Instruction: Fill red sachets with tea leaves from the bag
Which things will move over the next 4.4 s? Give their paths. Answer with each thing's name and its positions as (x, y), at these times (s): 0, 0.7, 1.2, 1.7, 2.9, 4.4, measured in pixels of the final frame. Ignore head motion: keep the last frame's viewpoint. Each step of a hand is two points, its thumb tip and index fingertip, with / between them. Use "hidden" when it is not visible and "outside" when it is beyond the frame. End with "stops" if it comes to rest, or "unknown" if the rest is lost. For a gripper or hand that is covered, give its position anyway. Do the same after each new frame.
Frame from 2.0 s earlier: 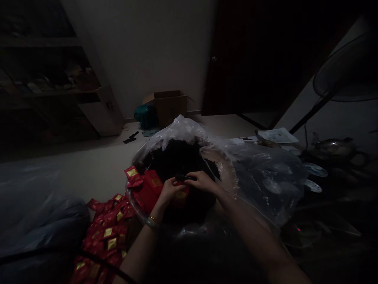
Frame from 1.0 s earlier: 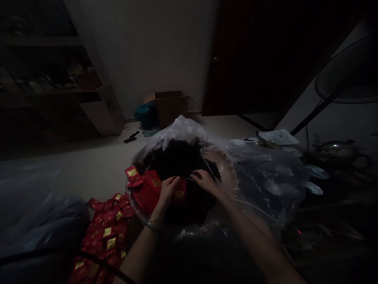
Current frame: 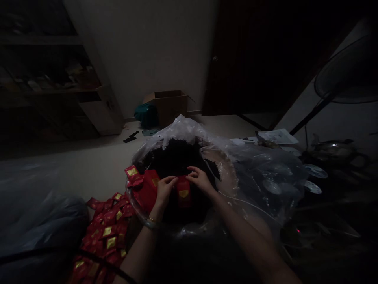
red sachet with gold label: (184, 192) (179, 191) (171, 181) hidden hidden hidden
red sachet with gold label: hidden hidden hidden hidden (175, 184) (183, 177)
left hand: (179, 178)/(177, 177) (171, 179)/(167, 173) (164, 169)/(160, 165) (156, 176)/(156, 170) (175, 175)/(176, 174) (176, 178)/(177, 183)
right hand: (186, 177)/(186, 169) (187, 171)/(188, 169) (175, 176)/(172, 172) (166, 174)/(159, 171) (182, 174)/(177, 166) (181, 181)/(181, 183)

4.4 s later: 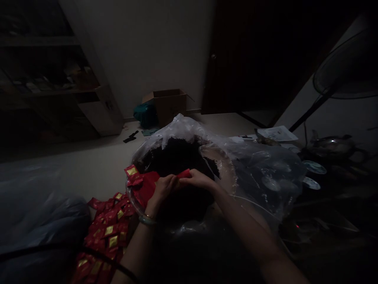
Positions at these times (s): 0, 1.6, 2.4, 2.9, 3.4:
red sachet with gold label: (182, 176) (180, 178) (172, 176) stops
small dark measuring cup: hidden hidden hidden (190, 182) (192, 169)
left hand: (175, 177)/(177, 182) (179, 182)/(178, 172) (175, 178)/(169, 170) stops
right hand: (180, 179)/(180, 182) (192, 164)/(186, 170) (188, 198)/(180, 181) (189, 192)/(185, 181) (189, 175)/(186, 168)

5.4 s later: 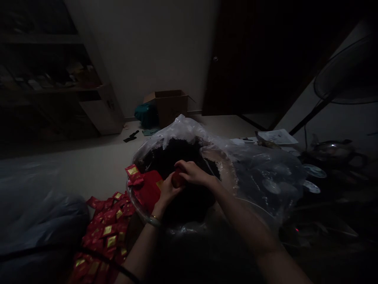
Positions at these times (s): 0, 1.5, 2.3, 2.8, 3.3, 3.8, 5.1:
red sachet with gold label: hidden (179, 179) (180, 180) (183, 179) (182, 181) (181, 180) (181, 188)
small dark measuring cup: (179, 168) (189, 168) hidden hidden hidden hidden hidden
right hand: (181, 173)/(175, 166) (183, 176)/(183, 176) (184, 181)/(182, 179) (188, 173)/(185, 166) (184, 174)/(187, 174) (186, 174)/(188, 173) (200, 177)/(200, 168)

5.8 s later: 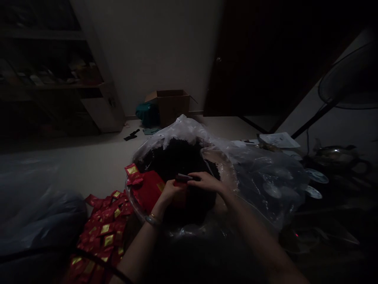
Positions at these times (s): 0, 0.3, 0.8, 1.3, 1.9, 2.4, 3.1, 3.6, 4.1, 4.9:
red sachet with gold label: (180, 193) (180, 194) (179, 193) (179, 195) (180, 195) (181, 192) (183, 193) (186, 195) (187, 180) (166, 165)
small handheld heat sealer: (186, 177) (185, 179) (185, 178) (184, 178) (186, 178) (185, 177) (184, 176) (189, 169) (199, 159) (197, 173)
left hand: (189, 186)/(187, 185) (190, 188)/(187, 185) (190, 187)/(187, 184) (189, 187)/(187, 184) (183, 177)/(183, 176) (188, 185)/(186, 181) (187, 181)/(186, 180) (185, 177)/(184, 180) (181, 178)/(183, 177) (169, 172)/(165, 167)
right hand: (187, 182)/(185, 176) (186, 182)/(185, 181) (186, 184)/(184, 179) (187, 182)/(184, 180) (187, 182)/(185, 180) (186, 177)/(185, 177) (186, 178)/(185, 178) (186, 178)/(187, 167) (192, 166)/(194, 159) (195, 179)/(196, 169)

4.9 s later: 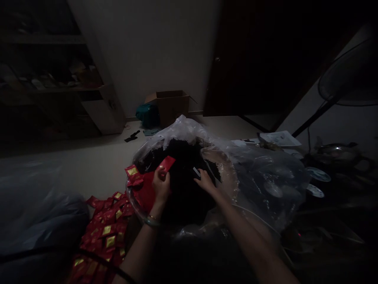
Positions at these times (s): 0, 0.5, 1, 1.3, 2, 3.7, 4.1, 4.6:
red sachet with gold label: (166, 166) (173, 160) (146, 185) (133, 203) hidden hidden hidden hidden
red sachet with gold label: hidden hidden hidden (162, 193) (176, 186) (176, 184) (176, 183) (179, 178)
left hand: (169, 172)/(165, 168) (173, 164)/(169, 158) (160, 166)/(160, 157) (156, 169)/(155, 165) (178, 183)/(178, 178) (175, 174)/(181, 179) (179, 175)/(178, 180) (179, 174)/(179, 177)
right hand: (195, 179)/(197, 170) (192, 178)/(192, 170) (169, 197)/(167, 191) (182, 183)/(179, 183) (178, 175)/(173, 167) (182, 171)/(181, 174) (182, 172)/(181, 173) (177, 181)/(179, 185)

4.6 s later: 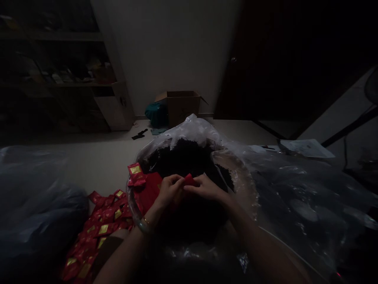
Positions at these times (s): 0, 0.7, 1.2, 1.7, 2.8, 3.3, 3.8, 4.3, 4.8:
red sachet with gold label: (186, 183) (190, 183) (187, 188) (183, 181) (176, 177) (185, 182) (190, 185) (189, 187) (188, 192)
small dark measuring cup: hidden hidden hidden hidden (193, 182) (202, 176) (204, 173) (198, 177) (197, 176)
left hand: (186, 179)/(186, 182) (188, 189)/(189, 178) (188, 195)/(184, 180) (183, 189)/(181, 174) (178, 183)/(173, 171) (183, 189)/(183, 175) (187, 192)/(188, 176) (194, 193)/(189, 178) (185, 180)/(187, 183)
right hand: (183, 187)/(185, 191) (185, 178)/(187, 184) (186, 176)/(191, 189) (192, 165)/(186, 177) (191, 188)/(185, 180) (199, 181)/(193, 173) (199, 181)/(196, 170) (195, 183)/(191, 176) (194, 180)/(190, 174)

